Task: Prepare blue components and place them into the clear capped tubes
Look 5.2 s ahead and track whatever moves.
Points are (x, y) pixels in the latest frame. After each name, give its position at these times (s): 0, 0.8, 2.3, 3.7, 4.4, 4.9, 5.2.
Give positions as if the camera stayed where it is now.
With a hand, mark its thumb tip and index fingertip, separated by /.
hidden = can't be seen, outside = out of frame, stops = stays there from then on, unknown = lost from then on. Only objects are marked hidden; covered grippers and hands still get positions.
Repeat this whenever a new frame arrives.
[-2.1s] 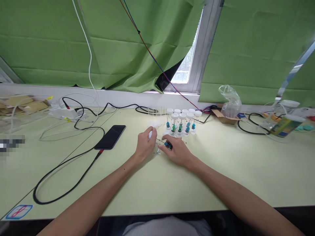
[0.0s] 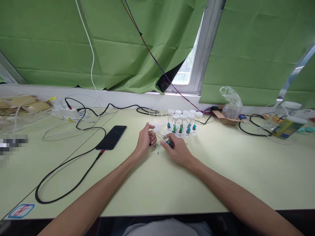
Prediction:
clear tube with blue component: (165, 139) (170, 134) (198, 124) (193, 130) stops
white tube cap: (156, 130) (169, 125) (199, 117) (196, 121) stops
left hand: (150, 123)/(155, 130) (167, 136)/(167, 137) (166, 137)/(166, 140) (161, 135)/(163, 134) (156, 130)/(154, 120) (160, 129)/(158, 125) (158, 128)/(156, 126)
right hand: (162, 142)/(164, 140) (167, 137)/(169, 135) (192, 121)/(196, 120) (168, 138)/(166, 137) (166, 146)/(165, 144) stops

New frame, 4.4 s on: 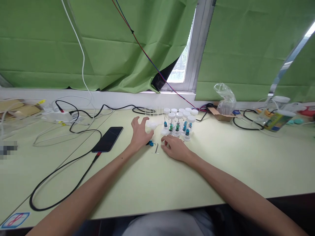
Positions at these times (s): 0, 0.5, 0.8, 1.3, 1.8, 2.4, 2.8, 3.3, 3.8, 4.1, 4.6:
white tube cap: (151, 125) (150, 125) (149, 125) (149, 126) (149, 127) (151, 132) (152, 133) stops
left hand: (152, 130)/(150, 120) (157, 129)/(154, 125) (155, 127)/(152, 126) (155, 129)/(152, 127) (155, 131)/(152, 129) (158, 132)/(155, 133) (157, 134)/(155, 135) (148, 121)/(144, 127) (152, 143)/(152, 143) (148, 147)/(154, 145) (149, 147)/(153, 145)

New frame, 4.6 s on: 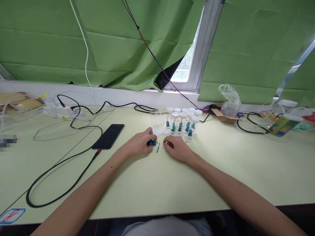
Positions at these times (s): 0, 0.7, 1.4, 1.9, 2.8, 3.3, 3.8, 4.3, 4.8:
small blue component: (153, 143) (153, 143) (154, 139) (155, 139) (157, 139) (160, 136) (163, 140) stops
thin metal pin: (158, 148) (158, 148) (158, 148) (160, 150) (161, 145) (162, 145) (164, 139) hidden hidden
left hand: (150, 146)/(154, 144) (153, 146)/(153, 146) (155, 140)/(154, 140) (156, 140)/(156, 139) (159, 140)/(158, 141) (162, 136)/(161, 136) (166, 139)/(166, 140) (167, 143)/(167, 141) (168, 142)/(168, 141)
right hand: (166, 144)/(164, 146) (166, 145)/(164, 147) (164, 148)/(159, 145) (165, 147)/(163, 148) (166, 145)/(166, 146) (167, 143)/(166, 146) (167, 138)/(167, 141) stops

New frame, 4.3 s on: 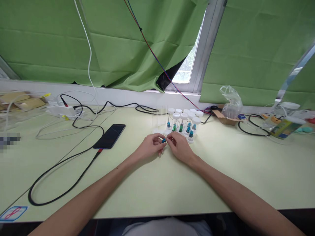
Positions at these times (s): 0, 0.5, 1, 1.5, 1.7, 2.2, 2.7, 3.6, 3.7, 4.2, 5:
right hand: (168, 139)/(167, 142) (168, 138)/(166, 141) (168, 138)/(165, 141) (168, 138)/(165, 141) (167, 138)/(165, 141) (169, 137)/(166, 140) (175, 135)/(171, 133) (177, 139)/(175, 138) (176, 139)/(175, 138) (176, 141)/(174, 140) (165, 147)/(162, 147)

